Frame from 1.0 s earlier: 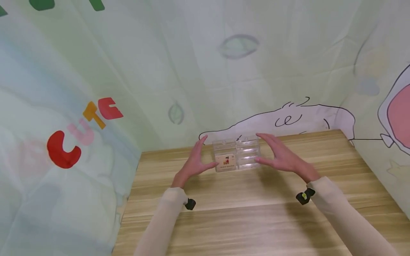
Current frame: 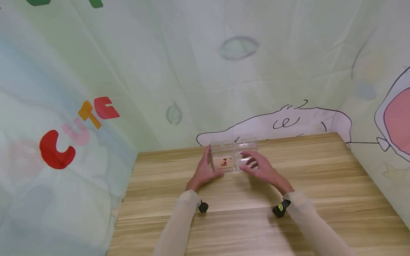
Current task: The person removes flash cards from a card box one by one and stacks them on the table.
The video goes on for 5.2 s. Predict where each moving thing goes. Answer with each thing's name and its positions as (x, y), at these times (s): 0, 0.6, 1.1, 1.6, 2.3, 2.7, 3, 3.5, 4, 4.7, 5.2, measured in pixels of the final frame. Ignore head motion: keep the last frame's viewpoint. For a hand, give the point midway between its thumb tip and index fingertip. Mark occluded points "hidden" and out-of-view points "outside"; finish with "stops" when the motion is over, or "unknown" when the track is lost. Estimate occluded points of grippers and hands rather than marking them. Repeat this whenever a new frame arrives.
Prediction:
peach flash card with red picture: (224, 163) (224, 163) (224, 163) (222, 163) (222, 163) (232, 159) (244, 162) (259, 180) (263, 183) stops
right hand: (232, 160) (224, 160) (224, 161) (223, 163) (222, 162) (229, 155) (239, 157) (253, 173) (256, 180) stops

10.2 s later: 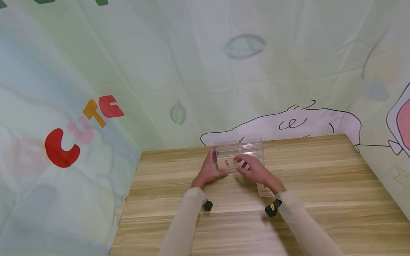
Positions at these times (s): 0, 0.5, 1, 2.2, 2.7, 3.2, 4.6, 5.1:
peach flash card with yellow figure: (227, 164) (227, 164) (227, 164) (227, 164) (227, 163) (233, 160) (267, 181) (267, 185)
right hand: (227, 163) (227, 164) (227, 163) (227, 165) (225, 165) (230, 158) (263, 176) (263, 181)

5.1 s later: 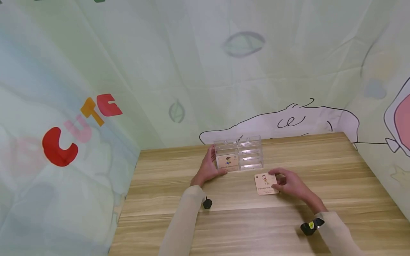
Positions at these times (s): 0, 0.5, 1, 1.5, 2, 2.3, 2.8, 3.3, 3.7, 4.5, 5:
peach flash card with blue figure: (227, 161) (227, 161) (227, 161) (227, 161) (227, 161) (227, 161) (227, 161) (225, 162) (225, 162) (231, 158) (239, 157)
right hand: (262, 179) (261, 180) (261, 180) (261, 180) (248, 167) (237, 163) (228, 162) (226, 163) (224, 163) (228, 158) (235, 155)

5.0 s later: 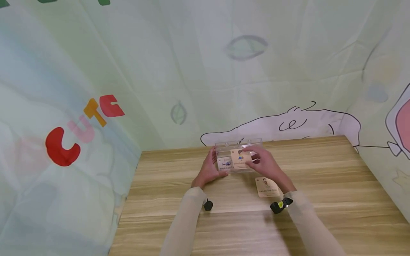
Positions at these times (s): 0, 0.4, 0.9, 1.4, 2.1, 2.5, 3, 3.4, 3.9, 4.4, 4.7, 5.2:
peach flash card with blue figure: (242, 159) (253, 163) (265, 174) (268, 183) (268, 186) stops
right hand: (236, 157) (247, 160) (258, 170) (263, 177) (263, 181) (262, 182) (261, 181) (261, 181) (246, 169) (229, 165) stops

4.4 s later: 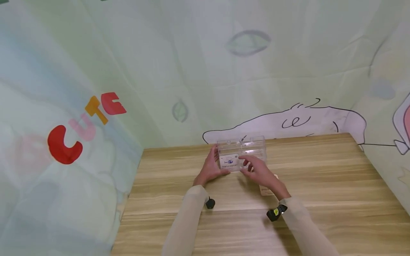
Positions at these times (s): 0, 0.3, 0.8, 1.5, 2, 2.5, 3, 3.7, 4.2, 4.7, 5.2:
white helicopter flash card: (229, 161) (229, 161) (229, 161) (229, 161) (229, 162) (230, 163) (230, 162) (237, 156) (248, 156) (262, 165) (273, 175)
right hand: (231, 163) (229, 162) (229, 161) (229, 161) (230, 161) (227, 164) (227, 163) (233, 155) (244, 153) (257, 160) (267, 169)

